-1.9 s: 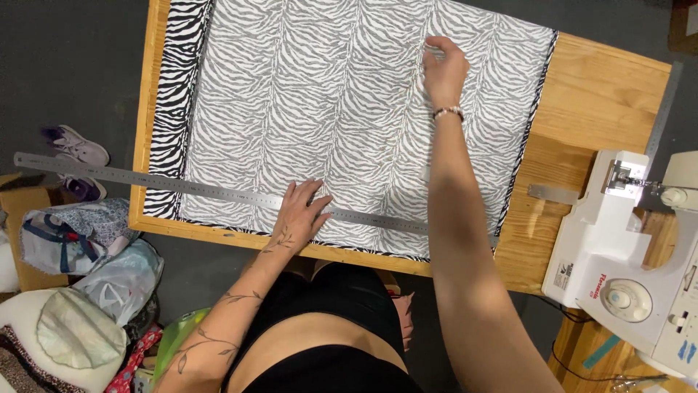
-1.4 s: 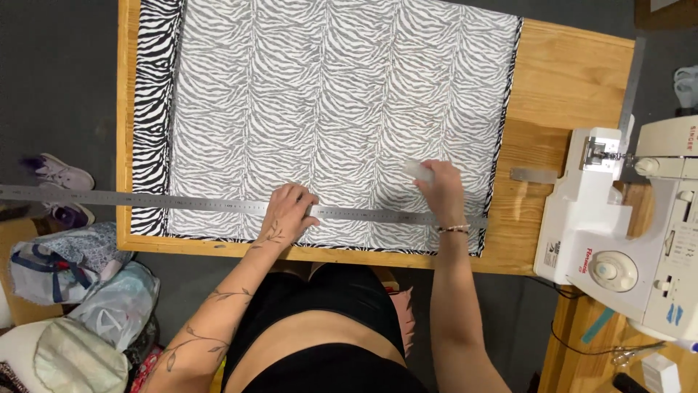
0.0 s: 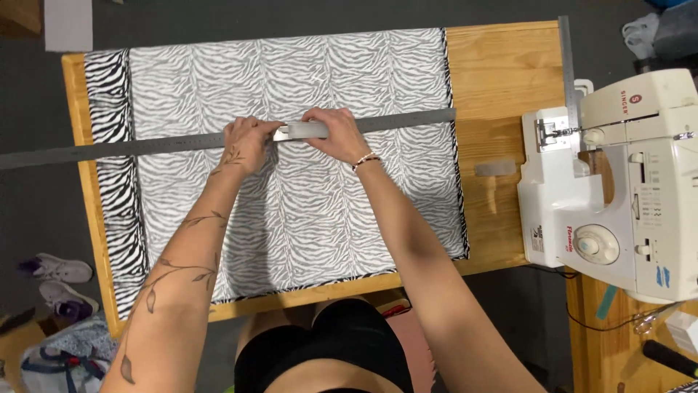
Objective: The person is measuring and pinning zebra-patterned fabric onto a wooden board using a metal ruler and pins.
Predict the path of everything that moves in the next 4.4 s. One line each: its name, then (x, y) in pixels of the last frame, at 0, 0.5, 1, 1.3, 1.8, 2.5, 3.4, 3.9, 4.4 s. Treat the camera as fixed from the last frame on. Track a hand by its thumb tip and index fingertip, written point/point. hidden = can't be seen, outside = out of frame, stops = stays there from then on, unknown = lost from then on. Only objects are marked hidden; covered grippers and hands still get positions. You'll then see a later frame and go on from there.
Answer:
long metal ruler: (202, 141) (207, 155) stops
zebra-patterned fabric: (273, 164) (279, 156) (273, 171) (272, 171) (289, 176) (300, 175) (307, 175) (310, 172) (278, 168)
translucent plastic pin case: (305, 130) (338, 131) (345, 189) (348, 194) (358, 205) (380, 195) (381, 196) (381, 194) (382, 200)
left hand: (263, 146)/(281, 128) (298, 190)/(271, 147) (291, 225)/(266, 183) (296, 239)/(268, 202) (299, 263)/(272, 221) (238, 271)/(217, 244) (139, 323)/(113, 328) (147, 330)/(139, 329) (174, 302)/(151, 293)
right hand: (307, 140)/(302, 121) (334, 140)/(349, 129) (337, 197)/(350, 186) (340, 204)/(352, 193) (347, 214)/(363, 185) (369, 204)/(384, 190) (369, 205)/(382, 188) (369, 206)/(383, 187) (368, 218)/(383, 193)

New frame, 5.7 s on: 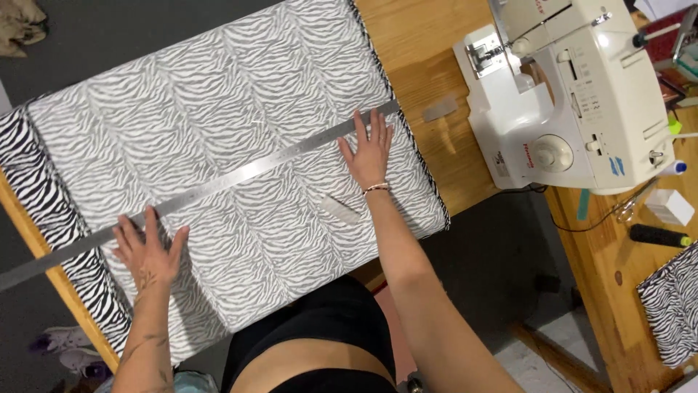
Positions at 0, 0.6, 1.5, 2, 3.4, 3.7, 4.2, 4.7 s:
long metal ruler: (191, 196) (197, 197) (136, 219) stops
left hand: (185, 230)/(148, 206) (185, 231)/(151, 207) (124, 310)/(85, 316) (134, 316)/(94, 322) (86, 267)/(39, 272) stops
right hand: (340, 138)/(356, 112) (340, 136)/(357, 110) (98, 199)/(98, 182) (50, 238)/(68, 231) (55, 233)/(60, 201) stops

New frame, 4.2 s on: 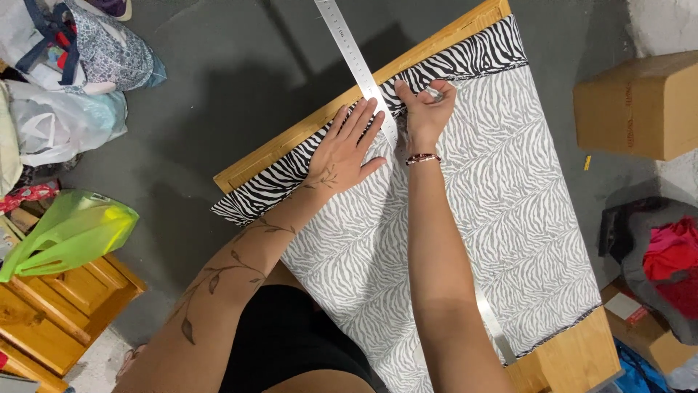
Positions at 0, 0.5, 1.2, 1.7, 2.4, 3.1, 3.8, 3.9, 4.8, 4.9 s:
long metal ruler: (388, 130) (388, 130) (388, 130) (403, 170) (429, 193) (444, 211) (449, 221) (449, 222) (445, 213) (429, 196)
left hand: (390, 156)/(386, 110) (390, 155)/(387, 112) (392, 159)/(393, 115) (388, 164)/(403, 124) (400, 169)/(413, 135) (400, 170)/(412, 132) (414, 184)/(413, 142) (410, 182)/(413, 140) (407, 176)/(407, 131) (404, 172)/(402, 132)
right hand: (399, 82)/(430, 86) (399, 84)/(431, 86) (417, 178)/(441, 173) (479, 316)/(504, 318) (492, 315)/(520, 316) (525, 338)/(544, 355) (521, 340)/(540, 357) (521, 340)/(540, 357) (513, 335)/(533, 349) (508, 331)/(516, 338)

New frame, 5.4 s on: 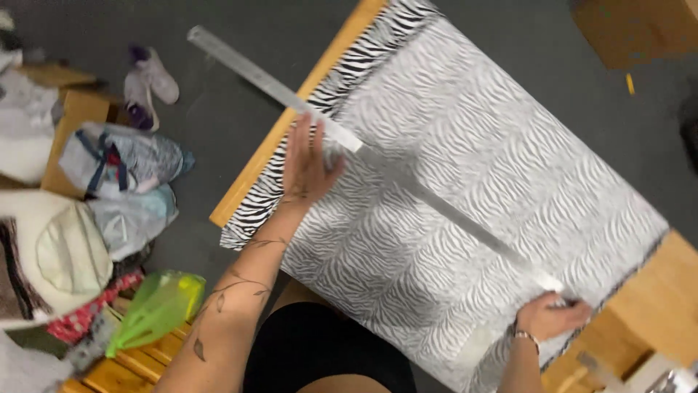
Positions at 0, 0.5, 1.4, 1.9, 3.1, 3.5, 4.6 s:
long metal ruler: (373, 156) (355, 135) (327, 131) (332, 135) (332, 135) (332, 135) (344, 137)
left hand: (342, 156)/(320, 122) (333, 148)/(306, 113) (328, 149)/(303, 112) (333, 158)/(317, 119) (282, 228)/(231, 206) (283, 230)/(227, 205) (266, 229)/(228, 208)
right hand: (562, 294)/(584, 299) (557, 291)/(579, 295) (427, 185)/(435, 171) (284, 123)/(285, 110) (260, 162)/(285, 110) (235, 177)/(283, 112) (294, 109)/(307, 110)

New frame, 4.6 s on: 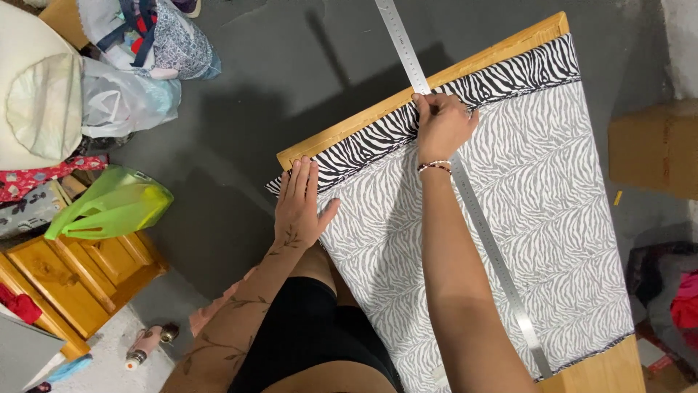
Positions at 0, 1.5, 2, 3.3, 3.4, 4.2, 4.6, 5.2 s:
long metal ruler: (448, 147) (477, 198) (482, 233) (417, 244) (427, 259) (444, 280) (441, 283) (434, 273)
left hand: (339, 200)/(316, 163) (391, 203)/(383, 162) (458, 240)/(471, 201) (394, 241)/(409, 209) (398, 241)/(412, 210) (415, 259)/(428, 230) (408, 253)/(418, 225) (402, 244)/(408, 211)
right hand: (416, 96)/(426, 104) (488, 294)/(520, 290) (483, 313)/(506, 303) (438, 336)/(453, 329) (465, 356)/(476, 353) outside outside outside

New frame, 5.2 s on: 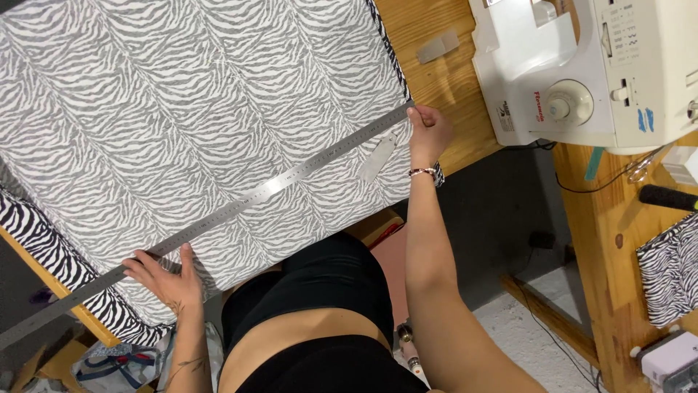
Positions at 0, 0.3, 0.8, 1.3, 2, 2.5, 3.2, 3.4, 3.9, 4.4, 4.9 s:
long metal ruler: (196, 229) (193, 231) (177, 241) (128, 272) (72, 320) stops
left hand: (187, 247)/(137, 252) (184, 248)/(127, 256) (168, 273)/(125, 280) (151, 288)/(116, 287) (155, 284)/(111, 292) (164, 284)/(119, 288) (165, 278)/(139, 280) (164, 278)/(138, 281) (166, 278)/(138, 283) (132, 308)/(119, 306) (110, 306)/(66, 320)
right hand: (409, 110)/(415, 110) (410, 110)/(413, 111) (414, 102)/(426, 104) (421, 95)/(434, 101) (268, 175)/(267, 172) (124, 315)/(98, 319) (116, 313)/(93, 313) (117, 310)/(96, 310) (120, 306)/(104, 302) (125, 304)/(106, 299) (127, 303)/(106, 301)

